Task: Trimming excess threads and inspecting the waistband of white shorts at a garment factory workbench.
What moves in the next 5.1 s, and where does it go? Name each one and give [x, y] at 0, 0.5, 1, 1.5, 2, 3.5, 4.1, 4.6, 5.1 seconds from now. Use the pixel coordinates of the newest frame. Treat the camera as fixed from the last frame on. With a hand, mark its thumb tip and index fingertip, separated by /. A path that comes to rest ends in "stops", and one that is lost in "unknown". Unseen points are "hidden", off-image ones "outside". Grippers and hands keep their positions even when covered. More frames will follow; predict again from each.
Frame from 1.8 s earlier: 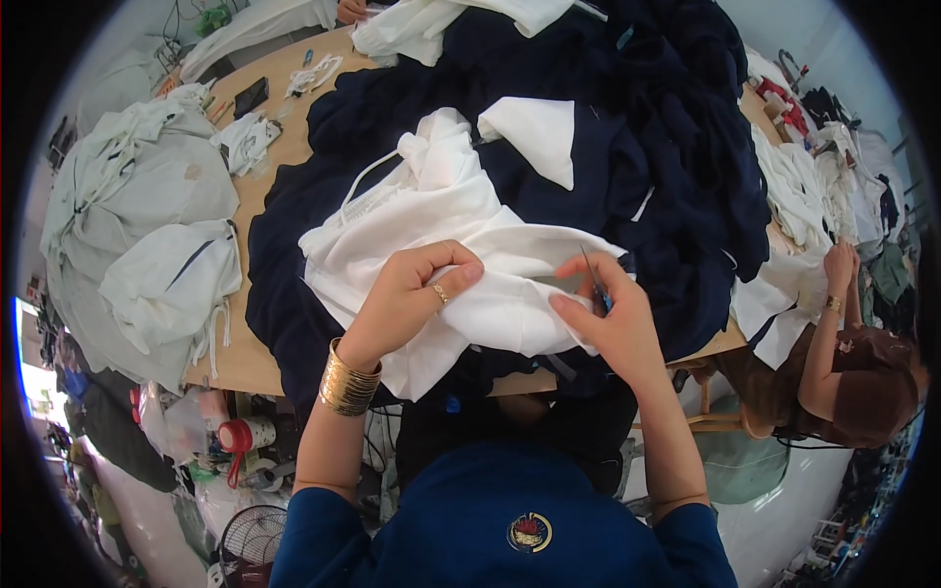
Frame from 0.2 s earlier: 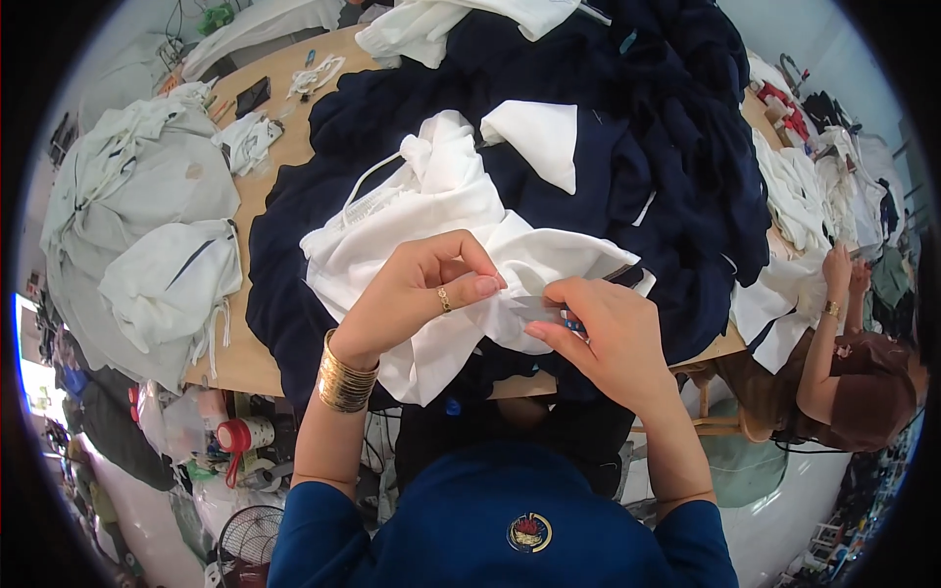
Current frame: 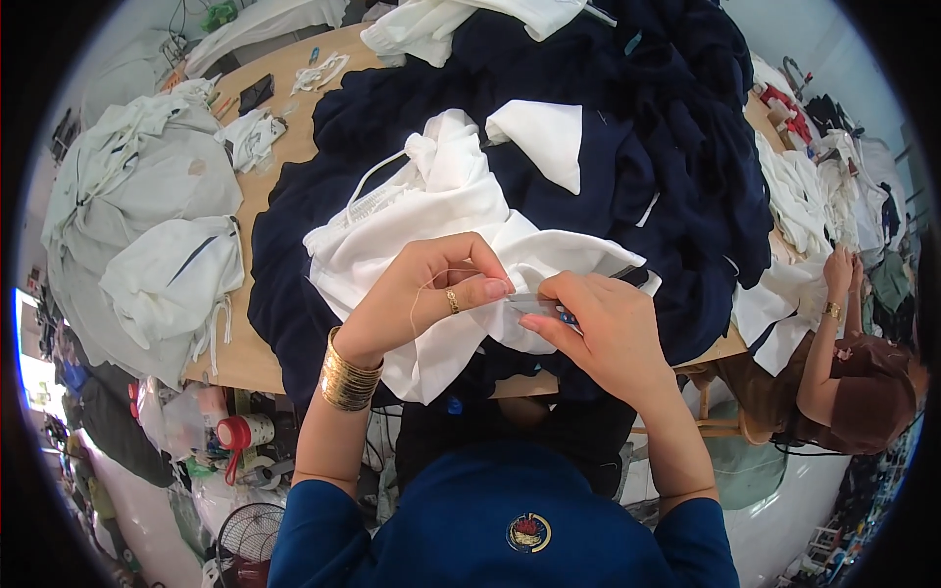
white shorts with navy stripe: [448, 243] [447, 242] [455, 255] [455, 255] [455, 255] [459, 263] [456, 265] [459, 258] [468, 250]
blue-handled thread snips: [553, 309] [555, 304] [590, 300] [627, 317] [645, 359] [694, 256] [579, 336] [585, 291] [605, 284]
left hand: [505, 287]/[501, 285] [504, 281]/[498, 279] [431, 259]/[421, 266] [390, 410]/[406, 414] [522, 393]/[536, 388] [461, 375]/[464, 350] [410, 355]/[420, 350] [416, 311]/[402, 261] [479, 358]/[473, 308]
right hand: [528, 324]/[554, 301] [527, 315]/[553, 298] [557, 311]/[583, 285] [594, 319]/[603, 285] [635, 348]/[597, 350] [662, 257]/[666, 246] [535, 347]/[539, 321] [540, 302]/[545, 300] [571, 283]/[564, 284]

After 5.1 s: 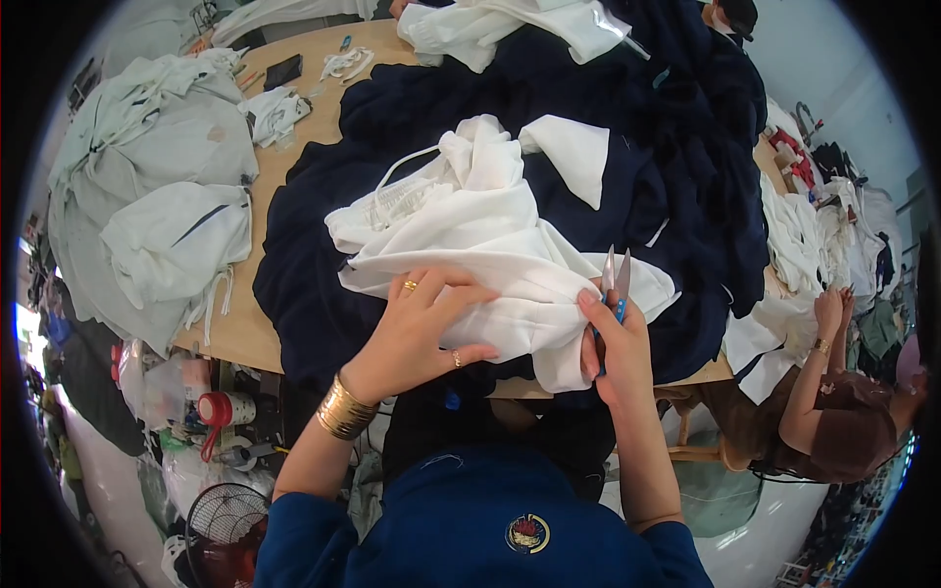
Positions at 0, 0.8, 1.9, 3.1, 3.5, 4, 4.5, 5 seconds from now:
white shorts with navy stripe: [485, 250] [484, 260] [484, 273] [484, 254] stops
blue-handled thread snips: [616, 294] [617, 299] [618, 358] [594, 350] [582, 337] [574, 340] [579, 335] [664, 304]
left hand: [490, 353]/[490, 303] [451, 379]/[471, 370] [500, 364]/[485, 322] [488, 354]/[485, 325] [496, 365]/[507, 357] [499, 372]/[513, 363] [502, 370]/[517, 365] [516, 414]/[538, 405]
right hand: [586, 290]/[577, 291] [614, 279]/[607, 291] [587, 350]/[623, 318] [557, 349]/[582, 314] [549, 334]/[578, 287] [543, 335]/[567, 289] [554, 331]/[559, 300] [642, 296]/[643, 271]

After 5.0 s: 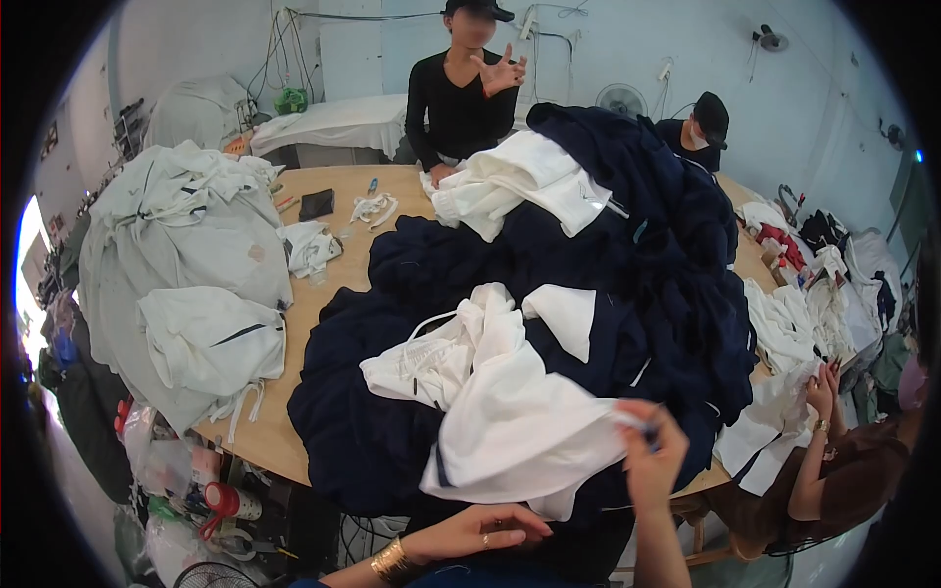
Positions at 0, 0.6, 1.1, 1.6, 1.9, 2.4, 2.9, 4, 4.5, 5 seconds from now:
white shorts with navy stripe: [497, 404] [535, 384] [536, 387] [534, 387] [533, 372] [555, 397] [574, 394] [609, 447] [615, 440] [610, 434]
blue-handled thread snips: [644, 431] [606, 435] [601, 439] [593, 433] [611, 392] [562, 429] [733, 385] [702, 359] [772, 393] [761, 396]
left hand: [519, 528]/[539, 522] [416, 366]/[411, 343] [437, 360]/[418, 338] [444, 326]/[439, 324] [558, 425]/[569, 403] [473, 385]/[490, 342] [515, 303]/[513, 296] [596, 371]/[622, 337] [557, 329]/[555, 341] [570, 333]/[569, 337]
right hand: [626, 427]/[625, 407] [587, 437]/[604, 405] [579, 440]/[598, 410] [584, 432]/[592, 412] [574, 400]/[588, 362] [544, 438]/[558, 396] [706, 362]/[708, 357] [689, 363]/[686, 356] [745, 391]/[741, 384] [736, 394]/[734, 386]

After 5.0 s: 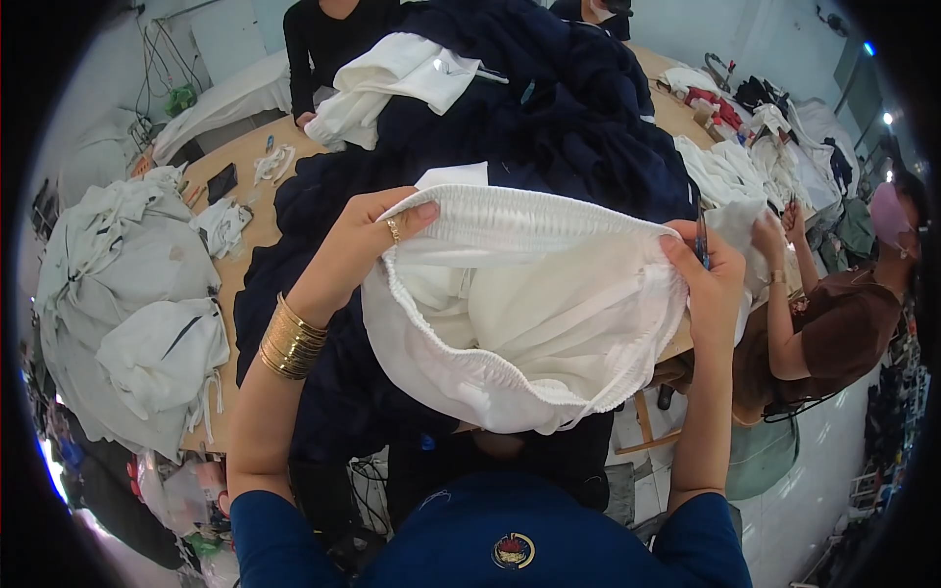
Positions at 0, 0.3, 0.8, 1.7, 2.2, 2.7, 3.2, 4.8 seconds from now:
white shorts with navy stripe: [522, 309] [513, 334] [493, 341] [516, 352] [420, 173] [447, 304] [410, 312] [534, 239]
blue-handled thread snips: [701, 238] [661, 263] [569, 275] [535, 246] outside [602, 234] [512, 225] [706, 129]
left hand: [435, 207]/[445, 214] [433, 260]/[438, 257] [446, 280]/[463, 267] [432, 294]/[457, 255] [239, 117]/[232, 79] [351, 288]/[352, 290] [335, 301]/[334, 267] [252, 315]/[203, 232]
right hand: [668, 239]/[665, 231] [633, 256]/[632, 250] [540, 275]/[542, 253] [522, 262]/[534, 240] outside [586, 239]/[597, 224] [502, 234]/[495, 208] [665, 151]/[632, 133]

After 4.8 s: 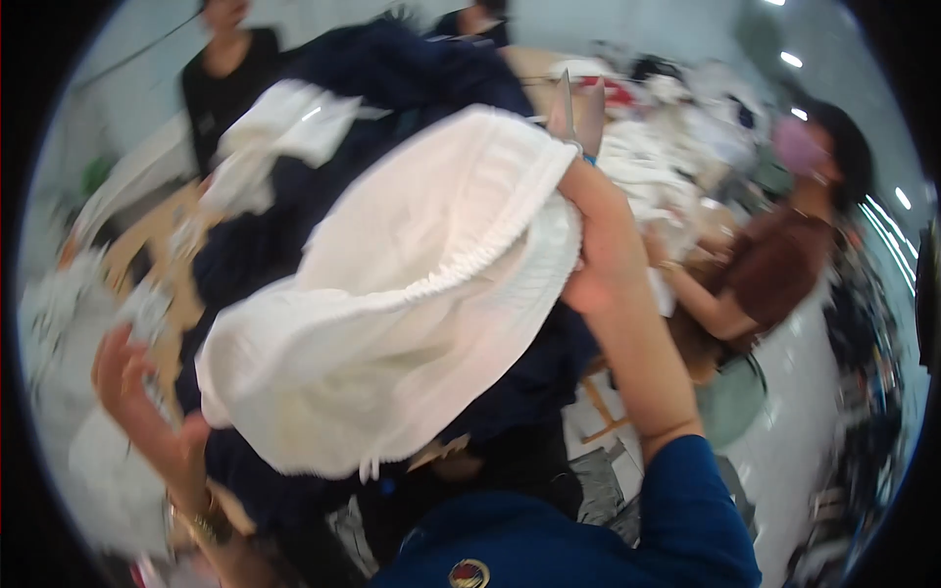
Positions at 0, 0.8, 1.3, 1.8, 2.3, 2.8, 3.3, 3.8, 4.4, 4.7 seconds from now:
white shorts with navy stripe: [404, 294] [626, 473] [691, 514] outside hidden hidden hidden hidden hidden hidden
white shorts with navy stripe: [355, 238] [355, 238] [355, 238] [355, 238] [355, 238] [355, 238] [363, 239] [200, 209] [267, 409] [278, 405]
blue-handled thread snips: [582, 125] [660, 450] [646, 437] [630, 421] [609, 402] [493, 372] [485, 360] [477, 360] [496, 362] [496, 376]
left hand: [184, 410]/[124, 337] [481, 381]/[494, 333] [456, 361]/[464, 337] [434, 369]/[447, 344] [375, 412]/[374, 387] [357, 329]/[361, 304] [329, 244]/[314, 233] [84, 148]/[77, 140] [370, 429]/[366, 415] [310, 439]/[311, 430]
right hand: [538, 160]/[502, 149] [656, 465]/[651, 459] [751, 544]/[752, 548] [625, 526]/[624, 521] [588, 404]/[588, 388] [483, 362]/[483, 355] [478, 353]/[477, 343] [481, 356]/[476, 343] [489, 360]/[486, 348] [497, 374]/[488, 357]

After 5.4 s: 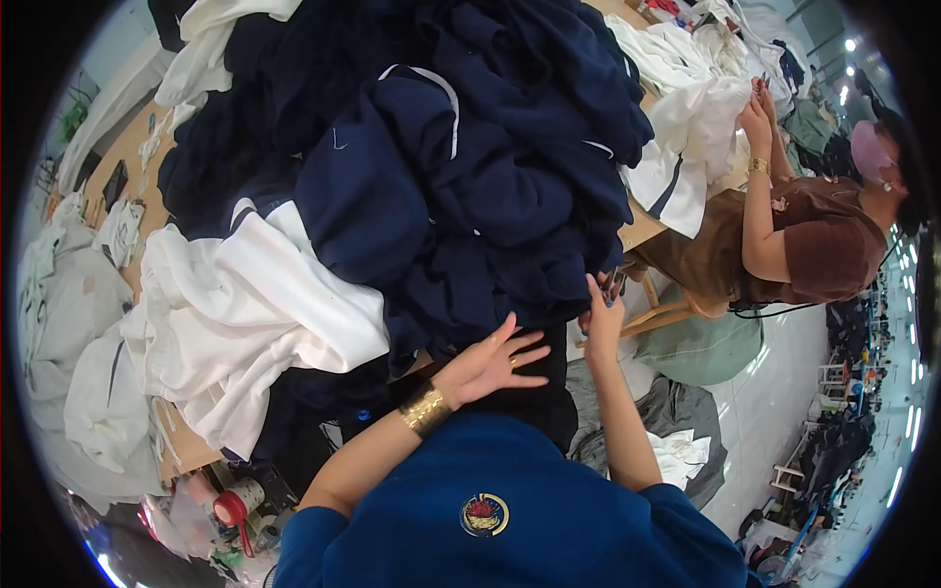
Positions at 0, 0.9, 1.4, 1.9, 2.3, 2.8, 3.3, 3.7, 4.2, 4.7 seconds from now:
white shorts with navy stripe: [250, 323] [250, 323] [250, 323] [250, 323] [250, 323] [250, 323] [183, 334] [293, 307] [275, 317] [277, 320]
blue-handled thread snips: [610, 287] [597, 334] [522, 250] [539, 250] [558, 268] [566, 276] [577, 238] [493, 277] [343, 250] [377, 374]
left hand: [509, 316]/[530, 325] [493, 282]/[486, 277] [483, 340]/[490, 311] [477, 315]/[480, 267] [194, 343]/[186, 317] [158, 338]/[151, 326] [68, 236]/[75, 216] [413, 366]/[413, 338] [252, 368]/[218, 333] [214, 356]/[216, 349]
right hand: [594, 275]/[597, 271] [584, 315]/[588, 307] [512, 233]/[512, 224] [527, 244]/[532, 222] [538, 260]/[544, 239] [542, 271]/[548, 242] [545, 219]/[543, 203] [458, 271]/[452, 251] [346, 241]/[302, 224] [388, 344]/[337, 338]

